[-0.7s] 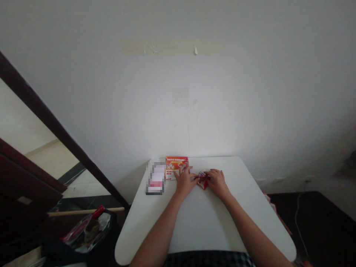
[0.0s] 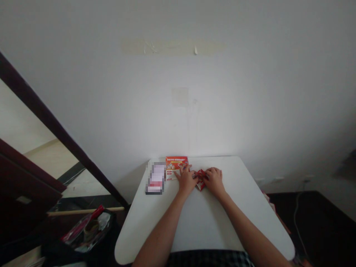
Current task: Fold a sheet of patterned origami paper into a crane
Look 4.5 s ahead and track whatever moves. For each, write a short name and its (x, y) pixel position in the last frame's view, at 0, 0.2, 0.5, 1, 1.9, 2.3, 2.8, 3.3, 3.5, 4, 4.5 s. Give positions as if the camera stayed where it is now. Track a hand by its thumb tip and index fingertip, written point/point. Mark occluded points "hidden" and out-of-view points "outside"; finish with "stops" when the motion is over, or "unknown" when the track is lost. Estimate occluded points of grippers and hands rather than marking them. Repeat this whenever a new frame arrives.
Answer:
right hand: (203, 177)/(203, 174) (204, 178)/(203, 174) (206, 178)/(203, 174) (210, 181)/(203, 173) (204, 179)/(203, 172) (203, 180)/(204, 176) (203, 180)/(205, 177) (206, 178)/(205, 178) stops

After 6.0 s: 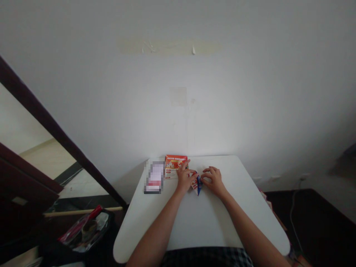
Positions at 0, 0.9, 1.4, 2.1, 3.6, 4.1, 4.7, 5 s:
left hand: (197, 174)/(196, 174) (195, 172)/(195, 172) (196, 173)/(196, 173) (193, 169)/(193, 169) (201, 181)/(199, 177) (199, 179)/(197, 174) stops

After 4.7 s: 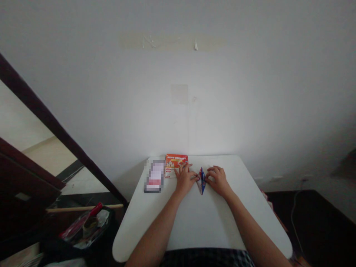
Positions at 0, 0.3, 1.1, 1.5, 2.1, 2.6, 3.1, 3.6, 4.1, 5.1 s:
right hand: (206, 179)/(206, 178) (206, 179)/(206, 178) (203, 168)/(202, 169) (205, 177)/(204, 176) (206, 177)/(204, 175) (204, 185)/(204, 176) (205, 182)/(205, 176) (204, 172)/(204, 172) (205, 171)/(205, 171) (204, 175)/(204, 175)

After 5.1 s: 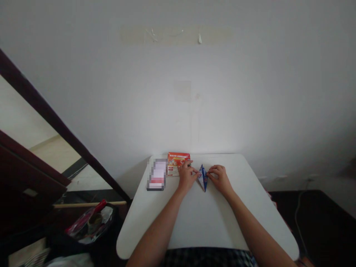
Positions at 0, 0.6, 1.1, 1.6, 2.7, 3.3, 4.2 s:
right hand: (207, 174)/(207, 174) (206, 176)/(206, 176) (205, 178)/(205, 178) (205, 180)/(204, 179) (203, 182)/(203, 176) (210, 177)/(208, 176) (207, 174)/(207, 173)

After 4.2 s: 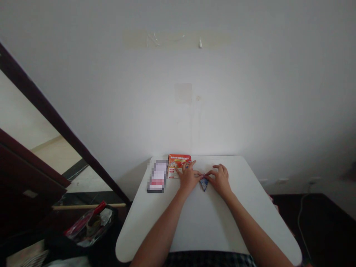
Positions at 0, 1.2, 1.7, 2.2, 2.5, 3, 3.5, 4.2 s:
left hand: (203, 177)/(202, 176) (203, 179)/(202, 176) (203, 182)/(202, 176) (206, 191)/(202, 176) (200, 185)/(201, 176) (199, 183)/(200, 176) (199, 184)/(200, 179) (200, 177)/(199, 176)
right hand: (207, 176)/(207, 175) (208, 179)/(206, 175) (208, 182)/(206, 176) (208, 184)/(206, 176) (207, 186)/(206, 177) (208, 189)/(207, 178) (208, 182)/(208, 180) (207, 176)/(208, 176)

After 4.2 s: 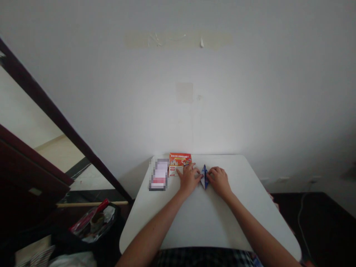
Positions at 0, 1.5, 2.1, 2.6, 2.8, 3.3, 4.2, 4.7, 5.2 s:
left hand: (201, 176)/(200, 175) (203, 182)/(204, 176) (203, 181)/(205, 179) (202, 183)/(201, 178) (202, 183)/(201, 177) (201, 181)/(199, 181) (197, 174)/(196, 168) (200, 177)/(201, 175) (201, 181)/(203, 176)
right hand: (208, 175)/(209, 175) (209, 182)/(206, 178) (209, 183)/(205, 180) (208, 182)/(209, 180) (208, 181)/(209, 179) (210, 180)/(210, 175) (215, 176)/(214, 176) (208, 180)/(204, 178) (209, 181)/(205, 175)

